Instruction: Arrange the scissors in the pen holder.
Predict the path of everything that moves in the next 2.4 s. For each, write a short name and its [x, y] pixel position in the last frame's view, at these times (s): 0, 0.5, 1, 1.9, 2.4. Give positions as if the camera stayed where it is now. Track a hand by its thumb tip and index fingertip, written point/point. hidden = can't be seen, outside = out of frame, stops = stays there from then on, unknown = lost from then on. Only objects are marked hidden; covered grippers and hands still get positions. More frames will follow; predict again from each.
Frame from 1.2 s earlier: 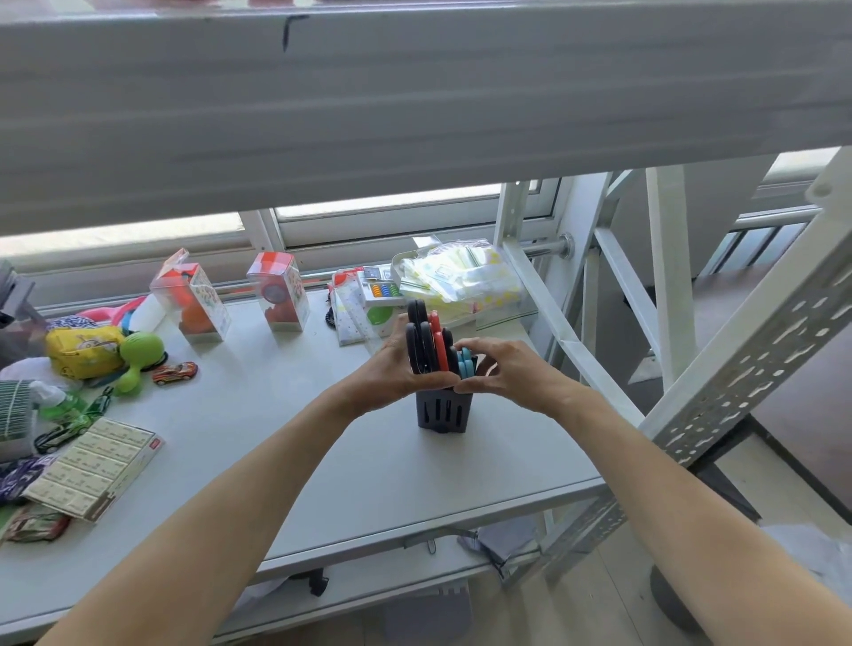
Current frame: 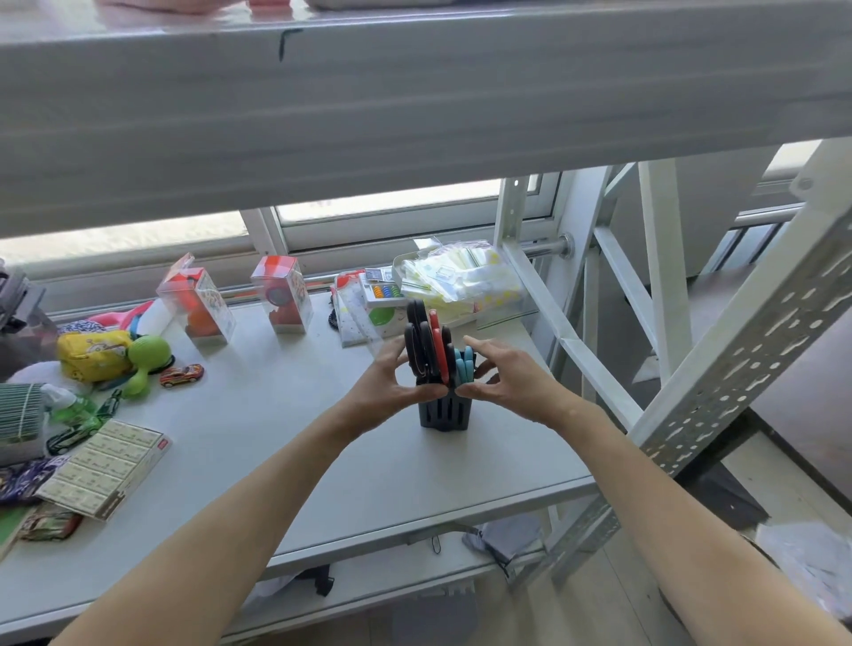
black slotted pen holder: [445, 404] [445, 399] [434, 383] stops
bunch of black, red and teal scissors: [437, 348] [437, 347] [423, 334] [420, 325] [419, 327]
left hand: [447, 388]/[433, 343] [431, 407]/[429, 385] [443, 381]/[386, 330] [442, 350]/[410, 297] [440, 359]/[399, 287]
right hand: [458, 388]/[465, 333] [457, 415]/[455, 387] [448, 400]/[459, 363] [445, 355]/[435, 326] [445, 361]/[446, 314]

